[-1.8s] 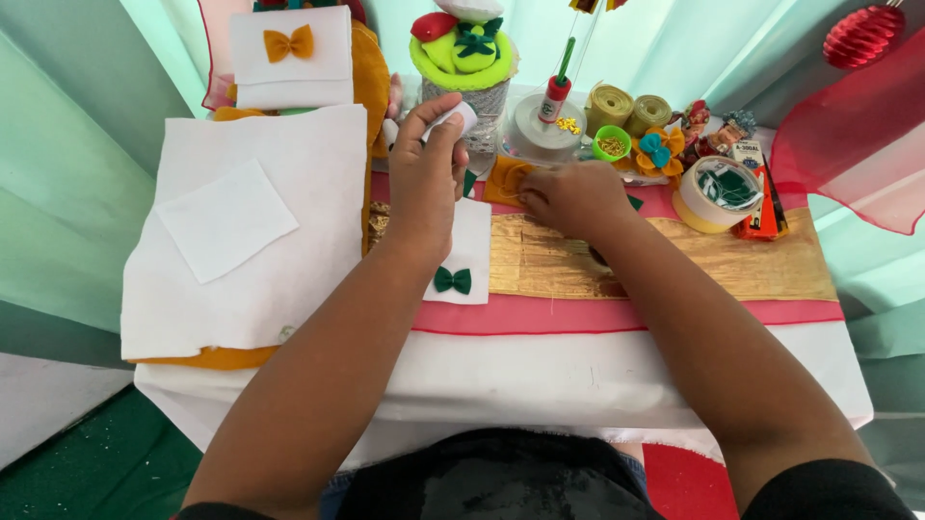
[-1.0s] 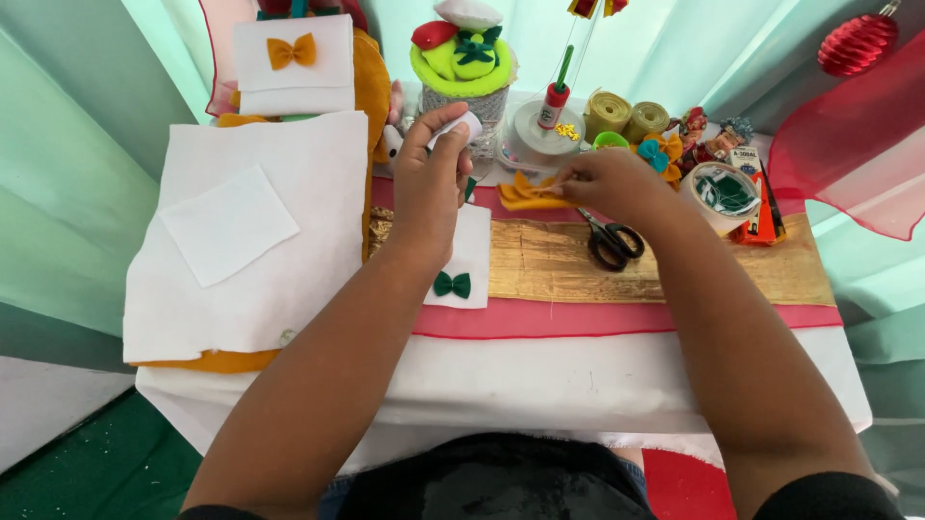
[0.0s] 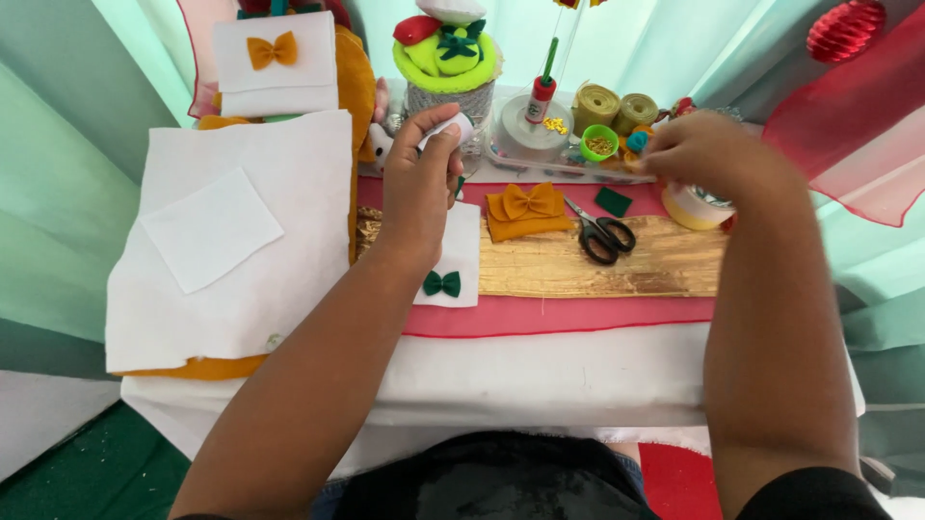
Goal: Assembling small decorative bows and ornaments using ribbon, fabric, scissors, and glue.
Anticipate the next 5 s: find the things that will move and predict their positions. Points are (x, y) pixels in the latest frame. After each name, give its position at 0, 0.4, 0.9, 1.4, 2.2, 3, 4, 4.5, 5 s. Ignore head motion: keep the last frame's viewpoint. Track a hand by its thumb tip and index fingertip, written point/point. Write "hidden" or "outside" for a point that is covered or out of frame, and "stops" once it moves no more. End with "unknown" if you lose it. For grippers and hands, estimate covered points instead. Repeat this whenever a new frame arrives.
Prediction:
white thread spool: (448, 131) (456, 136) (457, 135) (453, 137) (430, 116) (510, 165) (529, 232) (514, 241) (514, 241)
mustard felt pouch with bow: (528, 212) (528, 212) (528, 212) (535, 174) (536, 215) stops
needle with white thread: hidden hidden hidden hidden (459, 185) hidden hidden hidden (518, 180)
left hand: (453, 132)/(458, 110) (460, 135)/(463, 116) (459, 134)/(460, 117) (456, 135)/(459, 118) (423, 111)/(431, 86) (501, 160)/(518, 135) (532, 240)/(550, 220) (525, 179)/(535, 195) (494, 162)/(510, 165)
right hand: (642, 168)/(658, 185) (734, 164)/(754, 177) (544, 199)/(534, 176) (559, 170)/(556, 152) (525, 210)/(515, 215) (511, 229)/(502, 195) (629, 134)/(624, 138) (525, 197)/(524, 188) (531, 188)/(530, 181)

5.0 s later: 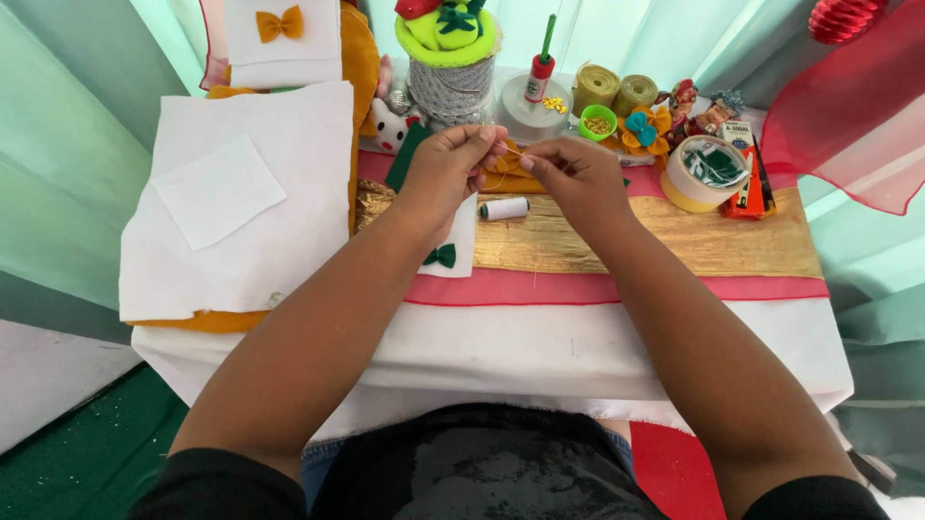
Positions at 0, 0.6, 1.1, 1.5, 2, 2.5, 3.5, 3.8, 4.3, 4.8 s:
needle with white thread: (512, 150) (513, 153) (510, 149) (524, 180) (525, 171) (513, 163) (522, 172) (518, 173) (520, 160) (517, 161)
left hand: (489, 132)/(505, 135) (482, 127)/(498, 128) (486, 129)/(502, 131) (518, 175)/(523, 186) (514, 164)/(519, 174) (501, 145)/(503, 146) (510, 169)/(515, 173) (510, 168)/(516, 170) (510, 158)/(519, 159) (509, 160)/(517, 158)
right hand: (524, 159)/(523, 151) (538, 152)/(538, 138) (526, 164)/(525, 158) (526, 196)/(524, 194) (534, 189)/(529, 181) (519, 176)/(522, 169) (533, 175)/(530, 177) (533, 174)/(535, 173) (533, 162)/(530, 159) (522, 161)/(519, 151)

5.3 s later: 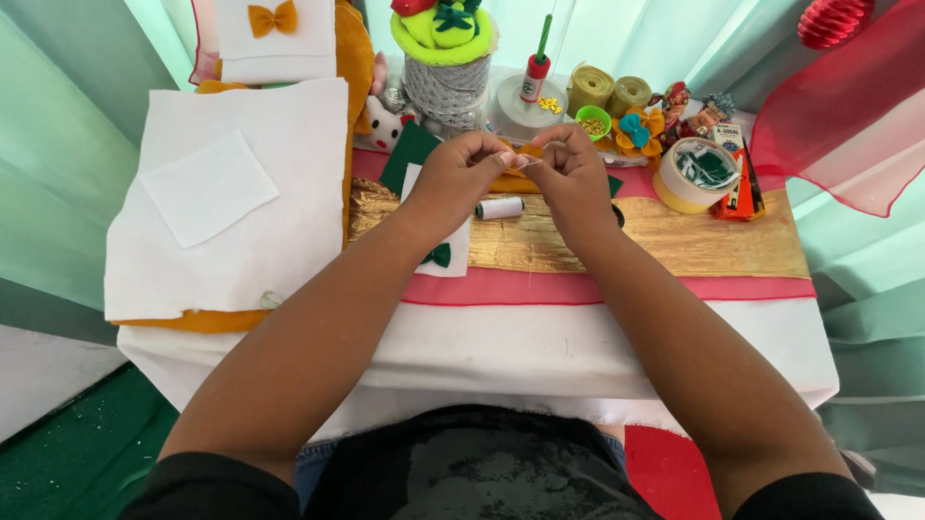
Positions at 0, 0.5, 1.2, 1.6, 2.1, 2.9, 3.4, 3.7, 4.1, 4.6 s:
left hand: (507, 154)/(514, 156) (501, 150)/(504, 153) (501, 150)/(504, 156) (500, 156)/(500, 157) (497, 149)/(499, 152) (509, 152)/(512, 149) (504, 155)/(511, 153) (499, 157)/(508, 150) (503, 160)/(511, 157) (503, 151)/(507, 136)
right hand: (523, 158)/(539, 143) (511, 176)/(516, 151) (499, 169)/(497, 149) (512, 176)/(504, 163) (507, 161)/(505, 150) (519, 154)/(532, 146) (517, 148)/(514, 141) (523, 147)/(521, 137) (520, 153)/(519, 146) (526, 155)/(523, 151)

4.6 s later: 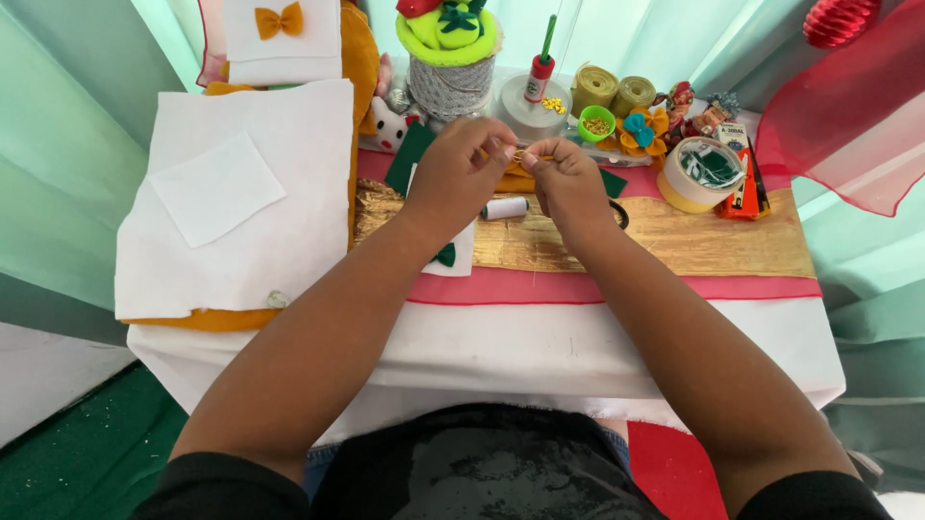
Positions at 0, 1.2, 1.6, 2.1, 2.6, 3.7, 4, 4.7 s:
needle with white thread: (519, 153) (515, 162) (516, 161) (513, 157) (503, 164) (503, 166) (514, 157) (517, 152)
left hand: (508, 151)/(511, 137) (507, 168)/(505, 164) (505, 166)/(505, 170) (490, 147)/(497, 160) (476, 127)/(481, 143) (507, 146)/(510, 161) (506, 148)/(515, 160) (505, 140)/(515, 151)
right hand: (530, 155)/(527, 152) (522, 153)/(518, 147) (522, 154)/(520, 145) (538, 162)/(533, 135) (530, 184)/(513, 165) (502, 172)/(506, 162) (519, 159)/(521, 154) (523, 153)/(522, 151)

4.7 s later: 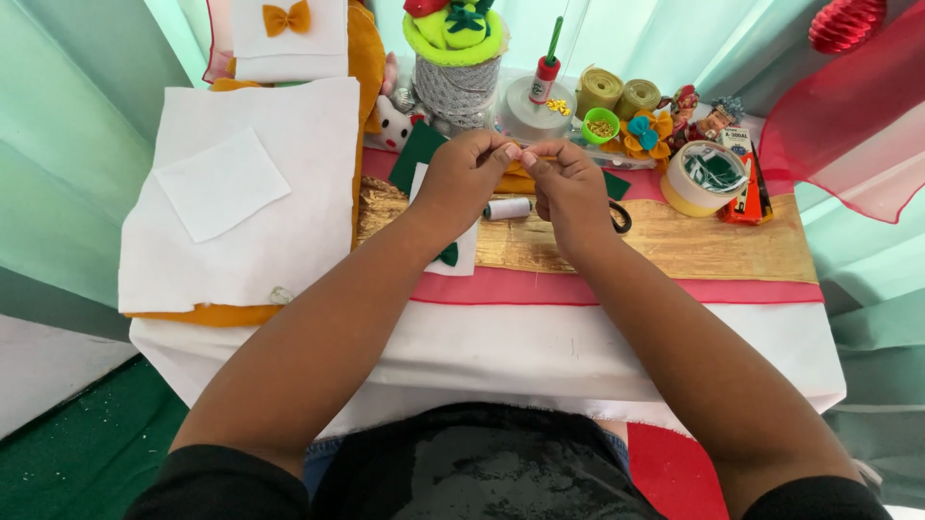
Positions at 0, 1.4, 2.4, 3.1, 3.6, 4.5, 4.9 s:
needle with white thread: (522, 153) (525, 152) (522, 154) (526, 155) (520, 148) (502, 169) (523, 165)
left hand: (511, 141)/(520, 152) (516, 147)/(518, 156) (513, 152)/(522, 159) (522, 171)/(521, 154) (504, 145)/(503, 145) (487, 130)/(496, 136) (508, 150)/(508, 143)
right hand: (528, 155)/(527, 153) (530, 144)/(527, 142) (525, 155)/(522, 159) (531, 152)/(530, 157) (533, 152)/(533, 156) (503, 184)/(503, 180) (547, 167)/(544, 158)

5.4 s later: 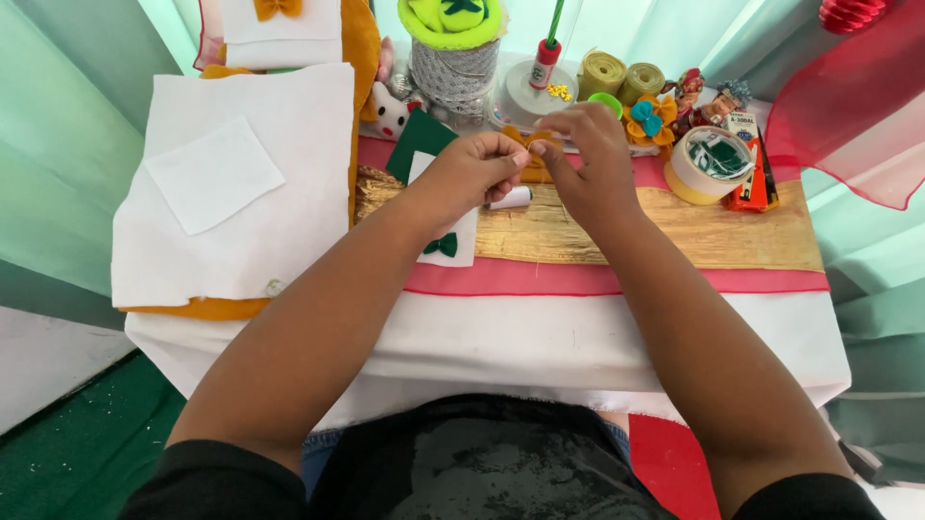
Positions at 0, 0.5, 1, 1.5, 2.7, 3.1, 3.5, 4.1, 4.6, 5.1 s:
left hand: (524, 159)/(527, 159) (517, 134)/(519, 138) (512, 134)/(514, 138) (510, 136)/(514, 139) (514, 148)/(518, 151) (512, 148)/(518, 140) (508, 157)/(518, 138) (517, 159)/(524, 142) (520, 149)/(524, 146) (519, 157)/(525, 159)
right hand: (535, 138)/(536, 121) (524, 160)/(517, 146) (525, 150)/(525, 145) (513, 157)/(516, 153) (508, 170)/(509, 154) (511, 164)/(513, 155) (521, 159)/(524, 150) (526, 145)/(529, 137) (525, 144)/(528, 135) (524, 182)/(509, 123)

